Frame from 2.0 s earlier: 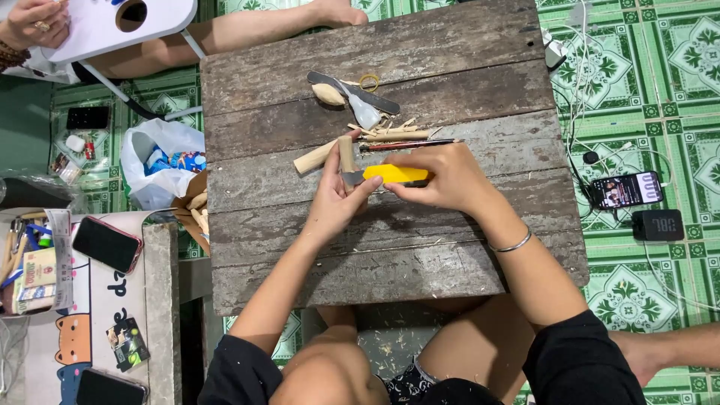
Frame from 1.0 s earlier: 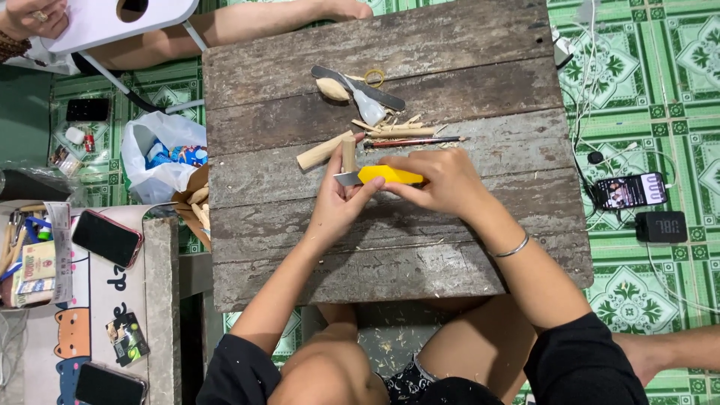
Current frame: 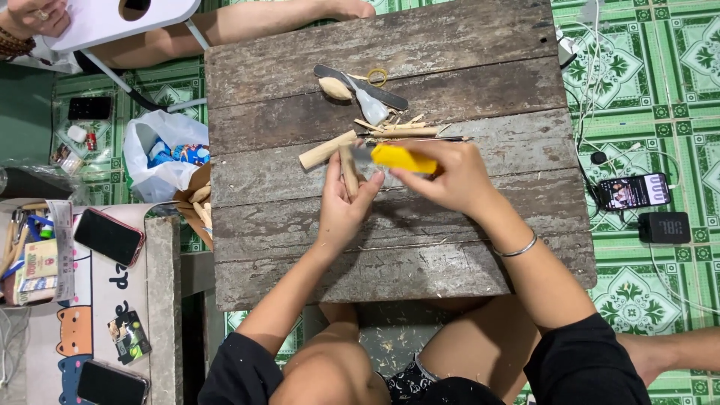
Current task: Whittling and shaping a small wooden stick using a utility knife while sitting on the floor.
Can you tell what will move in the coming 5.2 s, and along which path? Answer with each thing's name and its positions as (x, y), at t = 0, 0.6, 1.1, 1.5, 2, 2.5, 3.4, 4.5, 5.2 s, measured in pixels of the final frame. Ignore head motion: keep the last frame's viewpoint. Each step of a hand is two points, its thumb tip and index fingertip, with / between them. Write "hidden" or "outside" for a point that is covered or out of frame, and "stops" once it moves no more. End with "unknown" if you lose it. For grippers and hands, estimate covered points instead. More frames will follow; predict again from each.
yellow utility knife: (396, 158) (388, 173) (384, 168) (417, 131) (387, 178) (389, 175) (399, 146) (378, 164) (374, 168)
slim tapered wooden stick: (350, 173) (352, 170) (347, 173) (350, 174) (352, 171) (355, 170) (348, 180) (356, 135) (358, 134)
left hand: (381, 173)/(357, 140) (382, 176)/(365, 146) (382, 163)/(367, 147) (377, 166)/(370, 158) (390, 178)/(366, 145) (392, 177)/(376, 157) (344, 166)/(360, 157) (340, 164)/(339, 142) (341, 164)/(341, 138)
right hand: (394, 169)/(401, 147) (388, 184)/(391, 161) (388, 179)/(391, 157) (411, 148)/(419, 120) (391, 192)/(391, 168) (390, 187)/(393, 162) (393, 162)/(400, 141) (382, 175)/(371, 149) (379, 180)/(368, 154)

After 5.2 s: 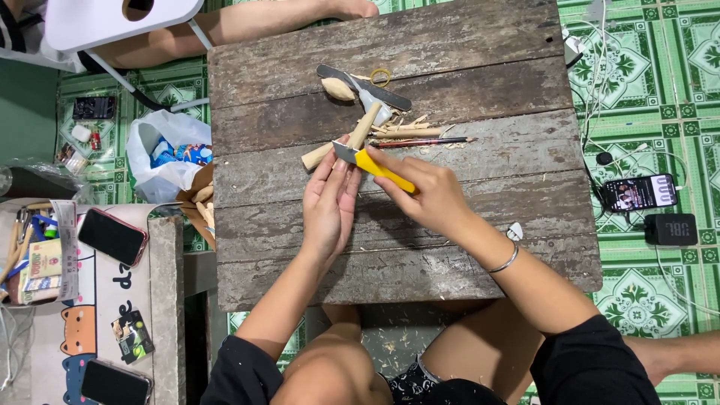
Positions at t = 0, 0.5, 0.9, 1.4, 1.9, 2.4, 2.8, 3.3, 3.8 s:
yellow utility knife: (376, 168) (381, 163) (381, 165) (383, 162) (477, 88) (377, 173) (379, 168) (464, 93) (391, 157)
slim tapered wooden stick: (360, 134) (362, 135) (364, 135) (364, 134) (358, 143) (356, 139) (357, 136) (366, 149) (361, 145)
left hand: (343, 164)/(342, 138) (343, 167)/(344, 143) (343, 168)/(344, 144) (343, 168)/(345, 144) (338, 177)/(346, 149) (331, 166)/(341, 139) (334, 167)/(342, 141) (342, 176)/(357, 151) (336, 171)/(347, 145)
right hand: (380, 180)/(370, 154) (384, 174)/(375, 148) (384, 177)/(375, 151) (387, 173)/(378, 148) (470, 99)/(479, 64) (381, 185)/(370, 157) (383, 179)/(373, 155) (460, 103)/(464, 70) (395, 167)/(386, 141)

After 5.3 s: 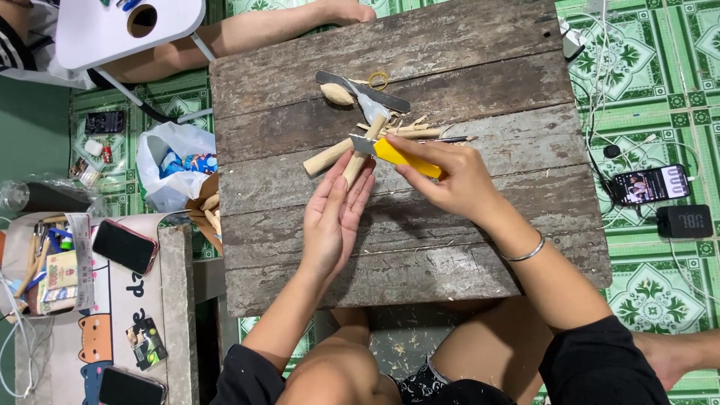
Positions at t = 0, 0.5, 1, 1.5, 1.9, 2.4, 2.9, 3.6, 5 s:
yellow utility knife: (397, 156) (397, 155) (416, 133) (405, 146) (404, 149) (461, 93) (378, 179) (381, 172) (384, 163)
slim tapered wooden stick: (363, 151) (363, 150) (363, 155) (361, 157) (365, 155) (361, 155) (351, 142) stops
left hand: (342, 180)/(349, 152) (342, 179)/(349, 152) (343, 180)/(352, 153) (338, 177)/(350, 151) (341, 177)/(354, 152) (329, 176)/(354, 156) (326, 172)/(341, 143) (331, 170)/(341, 143) (334, 172)/(343, 148)
right hand: (401, 168)/(389, 140) (402, 167)/(391, 141) (413, 144)/(412, 124) (408, 159)/(401, 129) (406, 160)/(398, 131) (457, 105)/(462, 69) (384, 188)/(372, 165) (384, 181)/(373, 161) (392, 175)/(381, 153)

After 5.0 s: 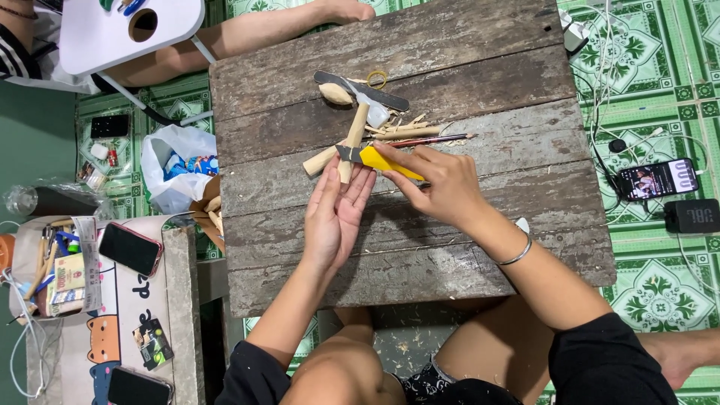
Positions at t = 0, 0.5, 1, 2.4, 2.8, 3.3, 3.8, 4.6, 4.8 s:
yellow utility knife: (381, 162) (510, 71) (382, 172) (382, 175) (388, 175) (389, 171) (417, 134) (387, 190) (382, 193)
slim tapered wooden stick: (353, 143) (359, 159) (353, 151) (356, 155) (357, 156) (358, 157) (367, 173) (352, 179) (350, 183)
left hand: (332, 172)/(341, 149) (335, 185)/(354, 159) (329, 180)/(339, 153) (341, 187)/(343, 157) (344, 191)/(347, 162) (344, 193)/(348, 165) (356, 199)/(361, 167) (357, 205)/(346, 168) (375, 194)/(356, 160)
right hand: (390, 174)/(379, 152) (502, 86)/(518, 44) (384, 183)/(374, 162) (386, 187)/(372, 164) (392, 184)/(380, 165) (395, 180)/(380, 162) (432, 149)/(424, 130) (394, 201)/(384, 177) (390, 202)/(381, 181)

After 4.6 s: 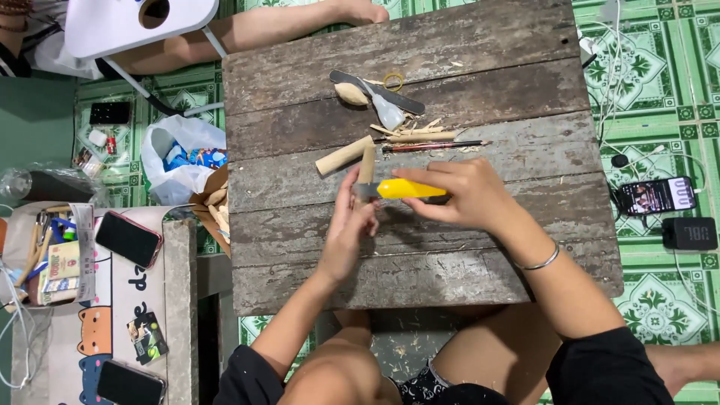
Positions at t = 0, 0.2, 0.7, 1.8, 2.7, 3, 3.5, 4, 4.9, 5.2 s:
yellow utility knife: (401, 189) (395, 192) (388, 188) (389, 189) (391, 193) (387, 195) (383, 197) stops
slim tapered wooden stick: (364, 177) (364, 180) (362, 178) (364, 180) (361, 183) (359, 182) (356, 185) (352, 187) stops
left hand: (369, 203)/(358, 165) (389, 193)/(369, 157) (390, 190)/(377, 190) (394, 192)/(367, 201) (392, 199)/(370, 176) (388, 195)/(376, 188) (386, 201)/(375, 171) (379, 196)/(367, 171) stops
right hand: (407, 200)/(399, 176) (403, 202)/(395, 180) (397, 197)/(391, 176) (394, 199)/(391, 177) (400, 203)/(396, 183) (396, 204)/(388, 185) (391, 205)/(384, 185) (386, 203)/(380, 182) stops

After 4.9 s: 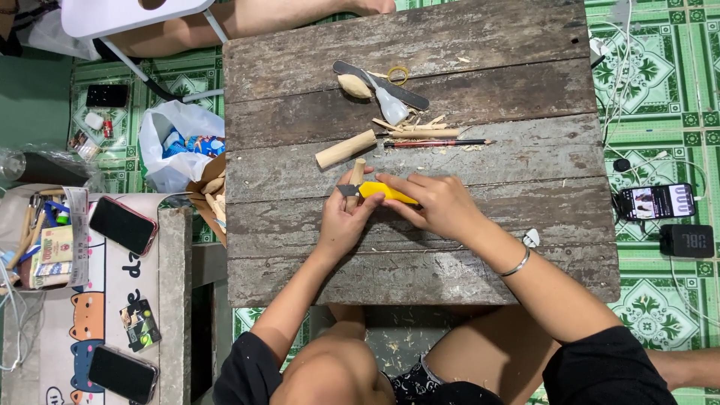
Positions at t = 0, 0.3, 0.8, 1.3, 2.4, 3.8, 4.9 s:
left hand: (384, 195)/(370, 169) (380, 193)/(368, 167) (384, 199)/(371, 183) (394, 198)/(370, 212) (388, 196)/(374, 198) (381, 191)/(361, 210) (389, 189)/(366, 214)

